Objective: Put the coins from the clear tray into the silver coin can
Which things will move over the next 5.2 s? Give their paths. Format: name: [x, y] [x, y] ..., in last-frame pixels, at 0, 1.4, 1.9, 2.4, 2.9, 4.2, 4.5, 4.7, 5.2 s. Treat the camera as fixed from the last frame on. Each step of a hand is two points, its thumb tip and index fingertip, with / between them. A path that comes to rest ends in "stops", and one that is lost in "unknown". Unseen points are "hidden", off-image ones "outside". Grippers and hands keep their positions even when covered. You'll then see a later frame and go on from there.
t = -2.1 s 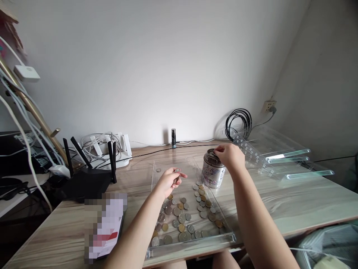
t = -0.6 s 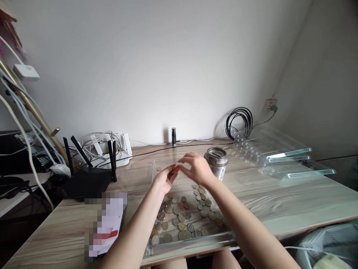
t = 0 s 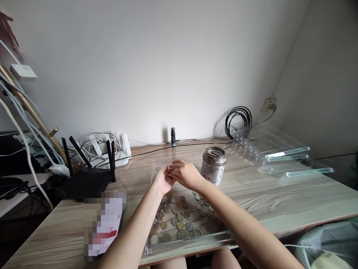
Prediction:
left hand: [169, 167]/[170, 167] [169, 166]/[176, 166] [169, 165]/[177, 164] [164, 158]/[177, 159] [158, 162]/[165, 160] [177, 242]/[181, 239] [178, 241]/[184, 242] [178, 240]/[183, 242] [191, 231]/[190, 226]
right hand: [171, 174]/[172, 178] [181, 163]/[180, 166] [213, 148]/[214, 148] [185, 160]/[184, 163] [214, 151]/[215, 153] [200, 234]/[196, 237] [208, 231]/[205, 237] [214, 229]/[212, 236] [217, 232]/[213, 232]

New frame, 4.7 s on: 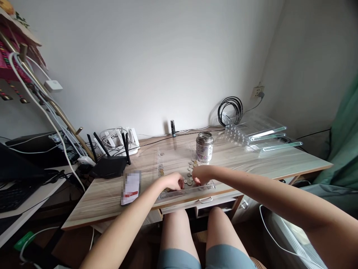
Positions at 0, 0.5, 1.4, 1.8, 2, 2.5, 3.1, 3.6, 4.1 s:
handful of coins: hidden hidden [182, 172] [185, 173] [184, 173] [182, 172] [174, 174] [171, 173] [167, 174]
left hand: [180, 191]/[183, 191] [186, 183]/[186, 180] [181, 168]/[182, 165] [183, 169]/[184, 165] [182, 169]/[184, 166] [181, 167]/[181, 166] [173, 169]/[175, 167] [171, 163]/[169, 170] [170, 163]/[170, 167]
right hand: [203, 184]/[201, 187] [205, 186]/[203, 186] [208, 185]/[207, 187] [206, 187]/[206, 189] [203, 184]/[205, 187] [187, 168]/[188, 170] [190, 184]/[188, 183] [194, 167]/[191, 165] [199, 171]/[197, 169]

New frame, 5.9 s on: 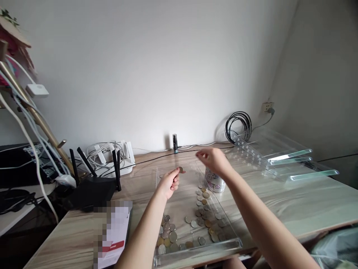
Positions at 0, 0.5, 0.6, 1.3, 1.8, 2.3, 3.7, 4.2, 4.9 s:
handful of coins: [178, 173] [176, 183] [175, 181] [180, 185] [175, 183] [181, 183] [176, 185] stops
left hand: [181, 169]/[183, 173] [177, 174]/[182, 173] [176, 177]/[179, 172] [185, 176]/[183, 166] [178, 178]/[181, 174] [184, 176]/[180, 168] [172, 172]/[180, 173] [178, 174]/[184, 173] [173, 172]/[182, 172]
right hand: [197, 156]/[196, 157] [207, 156]/[206, 155] [215, 155]/[214, 154] [182, 175]/[178, 177] [216, 154]/[214, 153] [196, 163]/[193, 163] [182, 181]/[180, 184] [215, 153]/[216, 155] [214, 154]/[215, 153]

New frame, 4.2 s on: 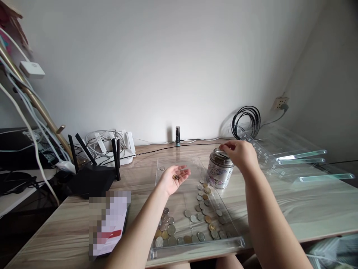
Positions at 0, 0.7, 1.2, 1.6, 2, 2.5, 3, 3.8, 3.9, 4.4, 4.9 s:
handful of coins: hidden hidden hidden hidden hidden hidden hidden hidden hidden [186, 211] [177, 208]
left hand: [179, 167]/[186, 167] [174, 164]/[183, 165] [171, 161]/[183, 163] [176, 165]/[183, 165] [173, 165]/[178, 164] [175, 188]/[176, 188] [171, 246]/[175, 245] [170, 239]/[178, 237] [175, 222]/[179, 216] [183, 196]/[186, 201] [176, 198]/[178, 198]
right hand: [221, 147]/[221, 149] [219, 148]/[220, 147] [182, 171]/[179, 174] [226, 151]/[226, 154] [222, 152]/[221, 153] [194, 180]/[192, 181] [195, 243]/[182, 245] [231, 233]/[221, 233] [229, 233]/[219, 232] [196, 203]/[192, 200] [207, 220]/[200, 208]

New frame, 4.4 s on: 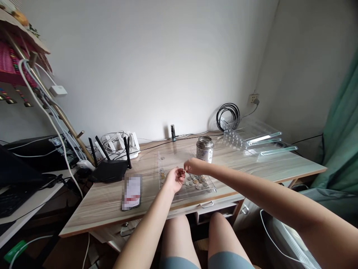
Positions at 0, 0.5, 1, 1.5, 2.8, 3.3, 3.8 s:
left hand: [178, 168]/[180, 170] [174, 172]/[175, 170] [180, 172]/[183, 171] [186, 178]/[181, 178] [192, 174]/[189, 176] [182, 167]/[183, 169] [185, 171]/[188, 173]
right hand: [187, 172]/[185, 172] [196, 184]/[191, 178] [190, 174]/[190, 173] [200, 185]/[198, 183] [193, 170]/[192, 170] [204, 180]/[200, 176] [196, 173]/[195, 173]

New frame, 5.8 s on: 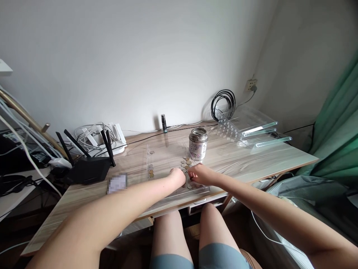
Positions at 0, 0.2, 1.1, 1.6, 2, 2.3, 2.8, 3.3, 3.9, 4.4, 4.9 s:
handful of coins: hidden hidden [157, 174] [166, 166] [167, 155] [166, 154] [169, 156] [168, 156] [165, 156] [166, 158] [167, 155]
left hand: [194, 175]/[187, 176] [188, 168]/[181, 171] [160, 167]/[162, 167] [171, 160]/[171, 162] [172, 147]/[171, 155] [171, 146]/[168, 154] [173, 150]/[172, 155] [172, 150]/[173, 151] [169, 150]/[168, 145] [169, 151]/[172, 151] [170, 154]/[171, 151]
right hand: [195, 179]/[191, 180] [191, 174]/[189, 173] [193, 188]/[185, 184] [185, 174]/[185, 174] [174, 147]/[173, 148] [196, 131]/[198, 134] [176, 137]/[174, 140] [177, 140]/[173, 140] [186, 130]/[184, 128] [181, 134]/[179, 134] [199, 131]/[199, 133]

